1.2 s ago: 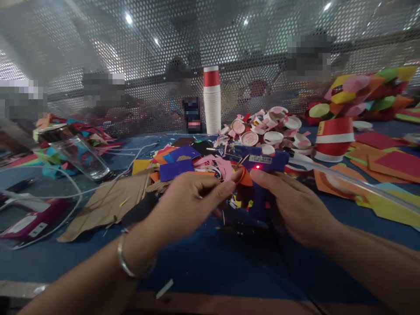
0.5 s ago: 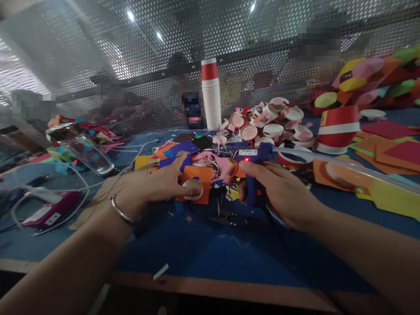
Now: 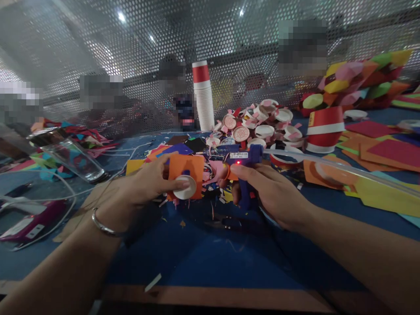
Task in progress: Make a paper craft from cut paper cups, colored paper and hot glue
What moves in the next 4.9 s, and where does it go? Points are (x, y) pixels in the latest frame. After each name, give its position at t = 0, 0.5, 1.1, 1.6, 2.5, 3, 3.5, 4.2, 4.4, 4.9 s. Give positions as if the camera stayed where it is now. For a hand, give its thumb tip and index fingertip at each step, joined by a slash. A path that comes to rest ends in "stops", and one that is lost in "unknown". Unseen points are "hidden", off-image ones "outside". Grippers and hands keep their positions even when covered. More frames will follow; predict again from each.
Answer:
blue hot glue gun: (244, 163) (245, 163) (242, 172) (243, 174) (239, 176) (240, 176) (240, 176) (240, 178) (240, 178) (239, 181)
orange paper craft with white cup base: (181, 176) (172, 162) (176, 167) (177, 169) (177, 169) (174, 167) (170, 163) (167, 161) stops
right hand: (229, 163)/(225, 186) (228, 169)/(238, 205) (228, 180)/(237, 209) (227, 184)/(230, 206) (223, 185)/(239, 212) (224, 185)/(242, 212) (223, 187)/(243, 211) (222, 190)/(242, 213) (222, 190)/(242, 213) (221, 195)/(236, 209)

